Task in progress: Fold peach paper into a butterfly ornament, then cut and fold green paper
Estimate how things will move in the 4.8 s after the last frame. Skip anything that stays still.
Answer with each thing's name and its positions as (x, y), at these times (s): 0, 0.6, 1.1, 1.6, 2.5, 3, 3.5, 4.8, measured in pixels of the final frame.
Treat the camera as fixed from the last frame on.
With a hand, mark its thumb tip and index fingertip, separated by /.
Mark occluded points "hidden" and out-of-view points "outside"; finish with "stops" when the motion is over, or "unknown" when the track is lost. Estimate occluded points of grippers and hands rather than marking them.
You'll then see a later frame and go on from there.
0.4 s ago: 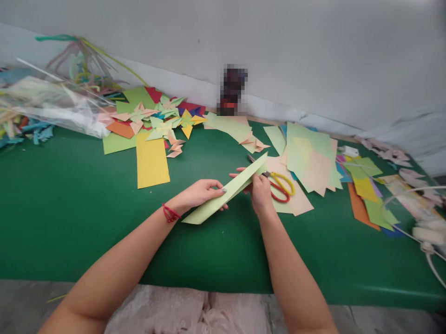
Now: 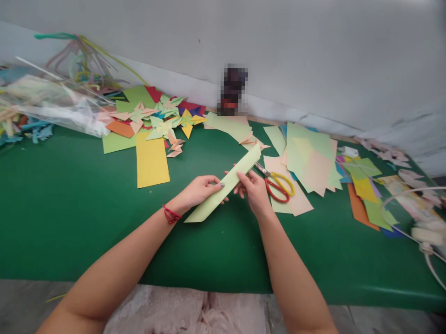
folded light green paper strip: (224, 187) (218, 190) (218, 196) (218, 195) (222, 197) (214, 191) (217, 191) (249, 175)
left hand: (227, 184)/(223, 190) (231, 193)/(230, 193) (235, 202)/(232, 203) (234, 199)/(230, 199) (234, 203)/(230, 207) (230, 192)/(227, 196) (233, 191)/(230, 194) (228, 205)/(224, 211)
right hand: (240, 172)/(234, 166) (229, 176)/(222, 172) (245, 168)/(227, 165) (269, 163)/(244, 158) (252, 164)/(238, 163) (267, 161)/(251, 156) (236, 171)/(224, 166) (264, 162)/(255, 159)

